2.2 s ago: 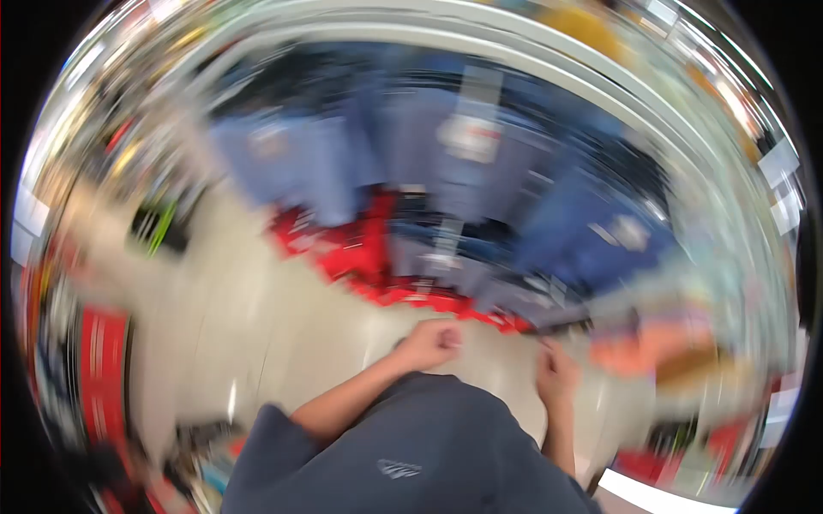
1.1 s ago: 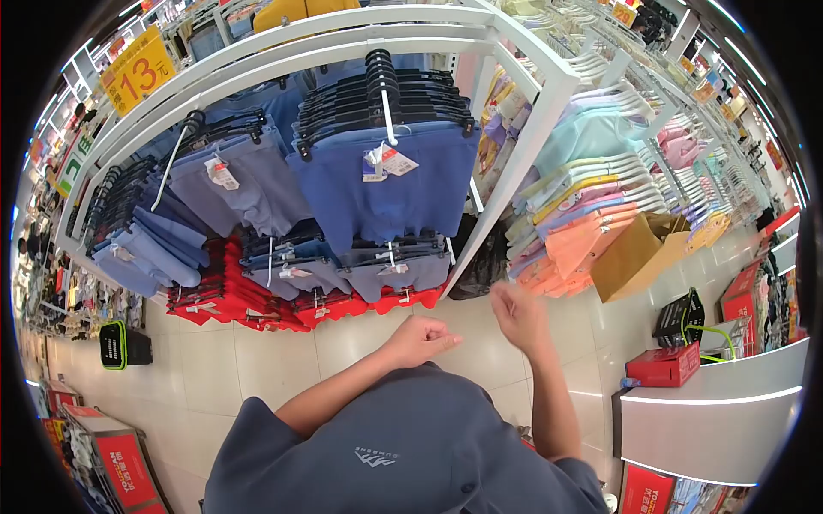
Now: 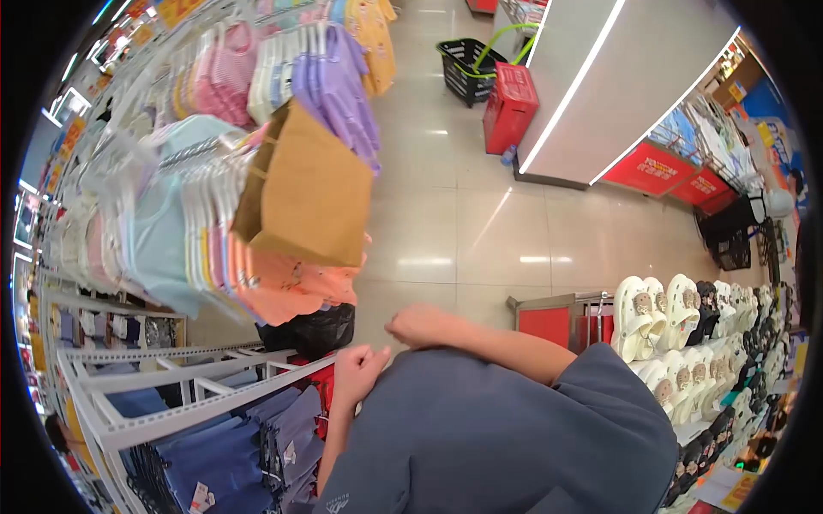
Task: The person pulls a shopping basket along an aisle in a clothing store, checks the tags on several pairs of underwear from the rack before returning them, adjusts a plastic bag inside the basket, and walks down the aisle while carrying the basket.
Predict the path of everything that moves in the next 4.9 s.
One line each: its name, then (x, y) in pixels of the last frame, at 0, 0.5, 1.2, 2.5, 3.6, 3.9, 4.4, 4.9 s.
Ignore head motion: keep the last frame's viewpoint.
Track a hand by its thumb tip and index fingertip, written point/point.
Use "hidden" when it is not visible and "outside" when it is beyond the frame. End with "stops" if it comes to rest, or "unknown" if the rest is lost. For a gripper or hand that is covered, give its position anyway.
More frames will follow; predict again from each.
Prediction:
translucent white plastic bag: hidden hidden (469, 69) (469, 69) (469, 69) (468, 77) (472, 38) (466, 52)
left hand: (385, 351)/(361, 370) (479, 186)/(450, 188) (458, 60)/(440, 60) (445, 6)/(434, 3) (418, 61)/(413, 57) (416, 65)/(412, 61) (423, 60)/(418, 58) (426, 61)/(422, 59)
right hand: (399, 337)/(402, 333) (476, 226)/(477, 226) (482, 105)/(481, 107) (461, 27)/(462, 29) (467, 82)/(466, 83) (464, 90)/(465, 92) (483, 35)/(483, 35) (472, 59)/(473, 59)

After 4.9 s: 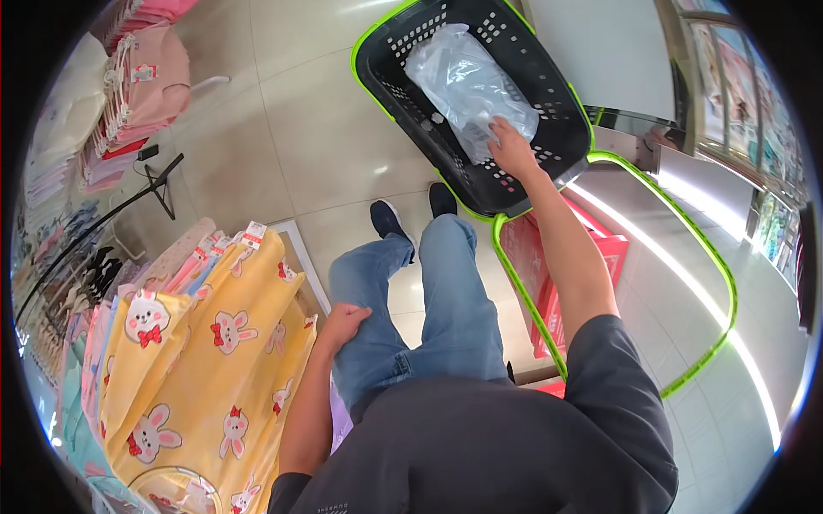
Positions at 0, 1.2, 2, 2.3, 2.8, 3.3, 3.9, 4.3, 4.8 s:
black shopping basket with green handle: (472, 103) (472, 103) (472, 103) (472, 103) (472, 103) (472, 103) (478, 105) (454, 118) (455, 124)
translucent white plastic bag: (468, 90) (471, 94) (471, 94) (471, 94) (471, 94) (471, 94) (471, 94) (423, 398) (437, 346)
small white round object: (437, 118) (425, 105) (435, 115) (441, 121) (489, 296) hidden hidden hidden hidden
left hand: (368, 310)/(357, 327) (330, 244)/(320, 260) (338, 256)/(324, 271) (356, 304)/(340, 318) (380, 378)/(364, 392) (382, 421)/(371, 430) (353, 437)/(350, 438) (355, 444)/(359, 452) (426, 444)/(435, 446)
right hand: (491, 142)/(492, 127) (437, 117)/(428, 103) (446, 134)/(444, 130) (435, 133)/(434, 122) (474, 300)/(480, 294) (506, 398)/(518, 388) (611, 395)/(618, 382) (521, 437)/(545, 415) (537, 387)/(556, 357)

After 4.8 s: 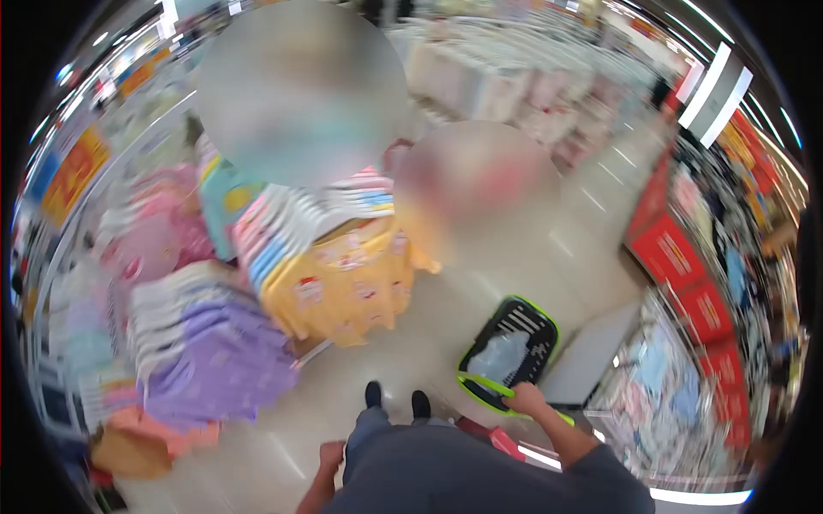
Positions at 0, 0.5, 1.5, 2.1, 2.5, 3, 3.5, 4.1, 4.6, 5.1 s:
translucent white plastic bag: (499, 356) (505, 385) (484, 390) hidden hidden hidden hidden hidden hidden hidden
left hand: (345, 443)/(344, 452) (314, 471)/(314, 466) (303, 497)/(304, 503) outside outside outside outside outside outside outside
right hand: (504, 400)/(512, 399) (506, 457)/(516, 453) (517, 489)/(525, 469) (459, 401)/(462, 398) (332, 428)/(332, 424) (293, 480)/(298, 470) (224, 483)/(225, 476) (194, 498)/(199, 491) (155, 497)/(158, 492) unknown

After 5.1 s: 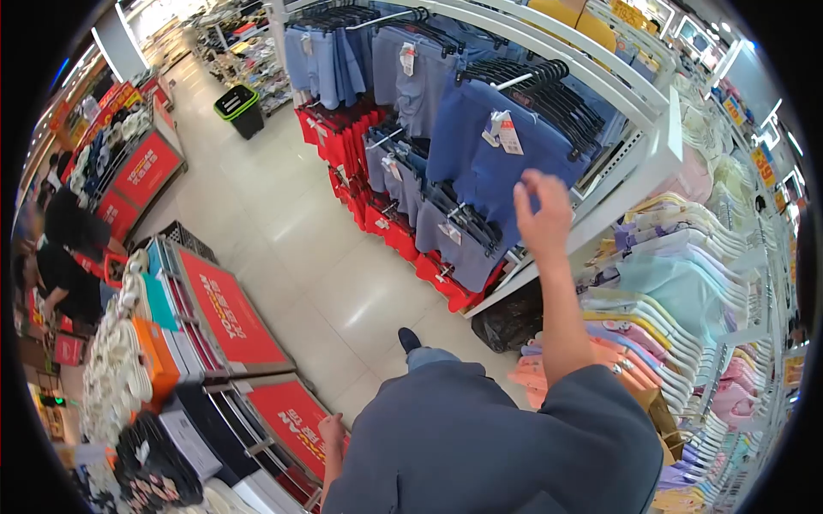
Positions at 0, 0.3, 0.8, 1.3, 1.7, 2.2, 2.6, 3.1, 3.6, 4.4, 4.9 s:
dark blue boxer briefs on a black hanger: (499, 157) (499, 157) (486, 177) (313, 191) (311, 180) (324, 161) (330, 146) (326, 145) (330, 142) (339, 146) (339, 146)
left hand: (339, 413)/(338, 424) (317, 348)/(313, 360) (297, 215)/(281, 222) (257, 136)/(275, 135) (266, 123)/(278, 125) (295, 101)/(306, 103) (304, 93)/(316, 92) (299, 93)/(310, 92) (303, 91)/(313, 90) (315, 92)/(322, 91) (315, 92)/(322, 92)
right hand: (522, 190)/(528, 181) (535, 117)/(543, 102) (497, 131)/(505, 126) (296, 111)/(304, 108) (299, 110)/(308, 100) (316, 106)/(320, 112) (316, 96)/(318, 103) (308, 96)/(309, 102) (314, 95)/(315, 99) (325, 100)/(325, 104) (326, 102)/(326, 104)

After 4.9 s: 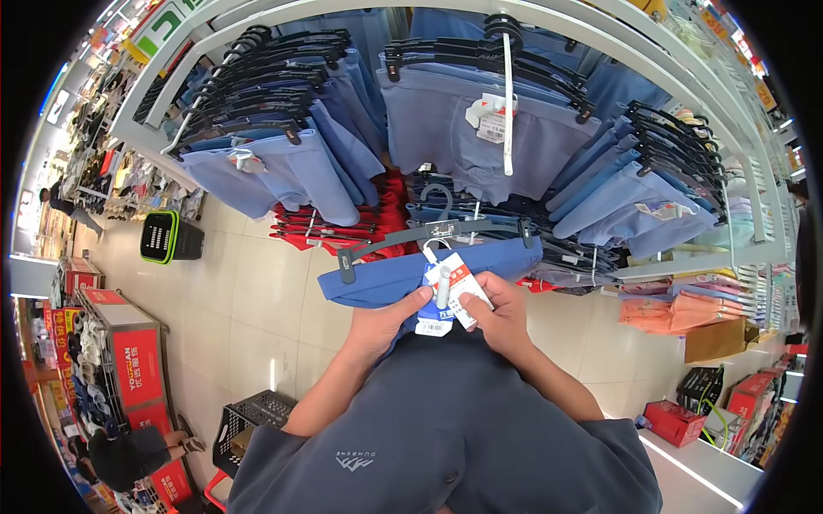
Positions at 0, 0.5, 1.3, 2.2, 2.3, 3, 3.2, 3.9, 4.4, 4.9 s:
dark blue boxer briefs on a black hanger: (424, 275) (430, 276) (460, 283) (522, 297) (522, 300) (467, 311) (442, 320) (402, 328) (450, 311) (528, 300)
left hand: (429, 292)/(416, 269) (424, 292)/(413, 272) (452, 302)/(440, 279) (515, 314)/(500, 292) (516, 316)/(500, 294) (460, 324)/(449, 302) (435, 332)/(426, 310) (391, 339)/(383, 312) (437, 326)/(425, 295) (519, 313)/(505, 286)
right hand: (462, 294)/(460, 296) (463, 300)/(458, 297) (491, 306)/(483, 307) (556, 322)/(543, 314) (557, 322)/(545, 316) (528, 345)/(536, 359) (506, 356)/(513, 371) (472, 382)/(473, 398) (513, 367)/(518, 382) (566, 341)/(577, 353)

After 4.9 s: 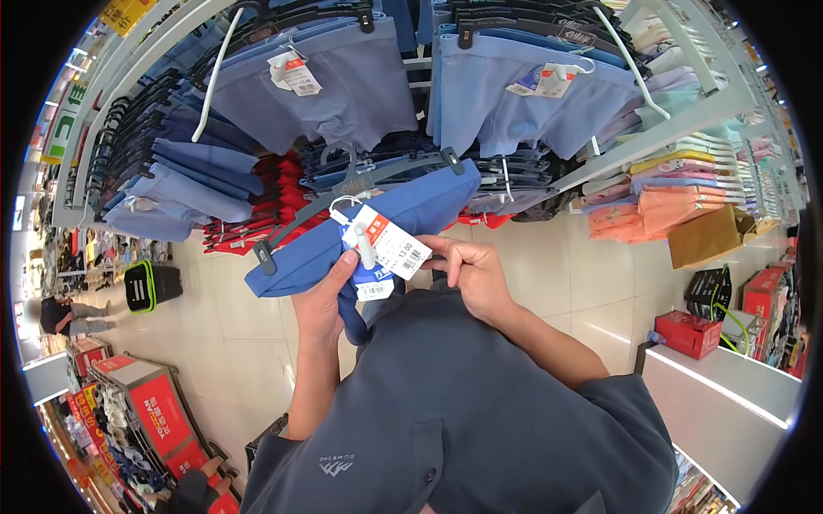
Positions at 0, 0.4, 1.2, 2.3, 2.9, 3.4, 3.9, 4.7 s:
dark blue boxer briefs on a black hanger: (363, 236) (342, 229) (299, 220) (337, 235) (298, 132) (293, 108) (291, 113) (298, 105)
left hand: (349, 254)/(333, 229) (320, 240)/(305, 219) (254, 236)/(246, 216) (298, 244)/(298, 221) (261, 231)/(270, 228) (265, 268)/(272, 260) (264, 282)/(272, 274) (296, 287)/(303, 279)
right hand: (444, 272)/(455, 284) (430, 259)/(438, 265) (359, 254)/(368, 258) (327, 188)/(336, 174) (264, 36)/(280, 25) (254, 44)/(268, 35) (263, 46)/(271, 38) (380, 280)/(381, 281)

